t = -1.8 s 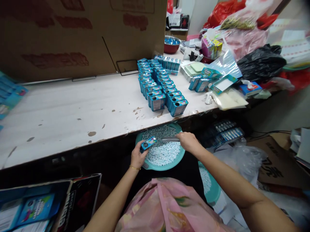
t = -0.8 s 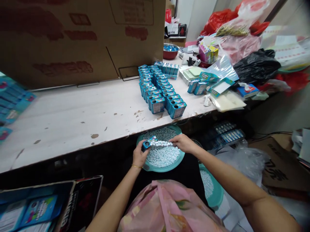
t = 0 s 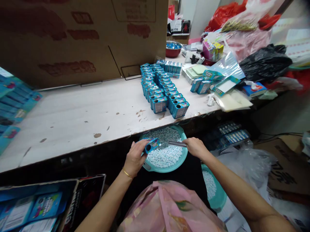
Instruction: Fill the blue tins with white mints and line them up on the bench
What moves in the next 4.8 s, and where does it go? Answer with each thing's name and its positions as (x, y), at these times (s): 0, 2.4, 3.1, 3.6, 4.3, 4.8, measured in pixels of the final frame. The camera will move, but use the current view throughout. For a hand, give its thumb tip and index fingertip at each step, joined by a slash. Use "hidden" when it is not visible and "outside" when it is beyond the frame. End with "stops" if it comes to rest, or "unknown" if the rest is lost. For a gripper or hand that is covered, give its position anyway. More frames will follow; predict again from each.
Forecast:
blue mint tin: (152, 146) (158, 111) stops
blue mint tin: hidden outside (133, 195) (134, 180) (142, 152) (147, 146)
narrow metal scoop: (178, 144) (170, 150) (171, 151) (168, 134) (166, 150) (166, 141)
left hand: (147, 151)/(149, 142) outside (125, 203)/(125, 186) (132, 181)/(135, 169) (140, 152)/(138, 150) (146, 150)/(142, 144)
right hand: (188, 144)/(184, 145) (176, 150)/(176, 154) (175, 150)/(173, 151) (173, 139)/(173, 140) (170, 151)/(166, 151) (176, 143)/(171, 146)

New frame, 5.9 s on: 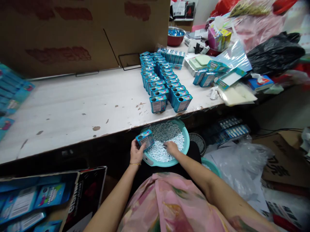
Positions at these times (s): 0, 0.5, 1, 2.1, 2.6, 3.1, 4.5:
blue mint tin: (145, 139) (149, 138) (154, 140) (142, 137) (153, 140) (150, 142) (152, 143)
narrow metal scoop: (164, 145) (166, 136) (161, 138) (165, 138) (163, 138) (171, 143) (170, 138)
left hand: (146, 143)/(141, 138) (147, 143)/(143, 137) (152, 145)/(151, 138) (143, 143)/(137, 138) (152, 145)/(150, 138) (147, 147)/(143, 142) (149, 148)/(148, 141)
right hand: (169, 146)/(165, 146) (176, 138)/(170, 138) (170, 136)/(168, 136) (174, 142)/(169, 140) (171, 137)/(168, 138) (178, 143)/(173, 143) (182, 139)/(177, 139)

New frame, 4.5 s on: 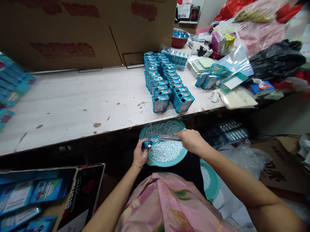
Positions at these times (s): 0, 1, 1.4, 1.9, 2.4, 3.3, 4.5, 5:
blue mint tin: (152, 142) (142, 141) (153, 142) (155, 123) (161, 110) stops
blue mint tin: hidden hidden hidden hidden hidden hidden (133, 160) (152, 143)
narrow metal scoop: (170, 137) (170, 146) (164, 141) (181, 133) (169, 142) (167, 148) (164, 145) (164, 137)
left hand: (148, 147)/(147, 140) (141, 145)/(136, 140) (151, 146)/(150, 140) (153, 129)/(149, 122) (157, 117)/(147, 105) unknown
right hand: (183, 139)/(177, 139) (176, 144)/(171, 144) (173, 141)/(171, 144) (192, 135)/(185, 134) (178, 142)/(172, 141) (173, 148)/(171, 148) (166, 145)/(162, 144) (175, 137)/(170, 138)

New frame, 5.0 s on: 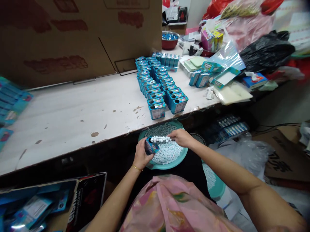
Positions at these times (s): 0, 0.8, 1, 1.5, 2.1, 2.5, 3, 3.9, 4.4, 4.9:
blue mint tin: (151, 146) (147, 147) (144, 147) (151, 145) (146, 146) (142, 144) (150, 145) (145, 146) stops
narrow metal scoop: (162, 139) (167, 146) (164, 150) (162, 139) (170, 138) (163, 151) (163, 150) (162, 148) (165, 143) (164, 140)
left hand: (153, 153)/(148, 138) (151, 152)/(142, 140) (151, 151)/(140, 140) (154, 151)/(146, 138) (151, 151)/(141, 139) (149, 149)/(137, 139) (154, 151)/(146, 138) (152, 151)/(139, 141) stops
right hand: (173, 139)/(168, 140) (173, 144)/(170, 145) (166, 151)/(162, 150) (174, 139)/(169, 141) (178, 139)/(174, 140) (166, 151)/(161, 150) unknown

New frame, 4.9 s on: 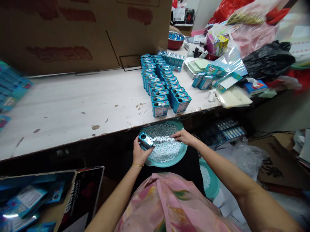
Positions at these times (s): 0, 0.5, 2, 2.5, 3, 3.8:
blue mint tin: (146, 142) (149, 143) (148, 145) (144, 143) (129, 105) (131, 99)
narrow metal scoop: (164, 139) (161, 137) hidden (172, 137) (172, 145) (172, 146)
left hand: (152, 147)/(140, 136) (155, 148)/(144, 136) (149, 151)/(143, 138) (143, 151)/(138, 136) (139, 108)/(120, 101) (40, 209)/(12, 216)

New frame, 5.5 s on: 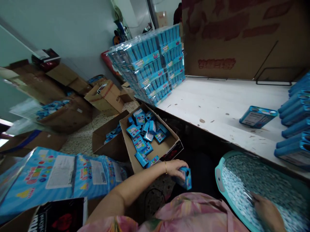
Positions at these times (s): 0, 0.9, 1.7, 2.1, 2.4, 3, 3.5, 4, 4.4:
blue mint tin: (184, 177) (242, 170) (237, 163) (232, 157) (242, 168) (241, 168) (237, 161) (246, 171) (247, 175)
narrow metal scoop: (249, 197) (275, 189) (258, 192) (247, 187) (274, 188) (285, 191) (248, 199) (272, 188) (274, 185)
left hand: (186, 182)/(190, 172) (248, 179)/(248, 169) (236, 166)/(232, 157) (232, 161)/(227, 152) (241, 172)/(241, 162) (239, 171)/(238, 162) (237, 166)/(233, 157) (243, 174)/(244, 165) (244, 177)/(245, 169)
right hand: (254, 199)/(247, 197) outside/(294, 206) (268, 203)/(258, 197) (263, 206)/(253, 195) (305, 213)/(284, 200) outside/(299, 206) (254, 205)/(245, 196) (306, 212)/(287, 203) (298, 200)/(289, 197)

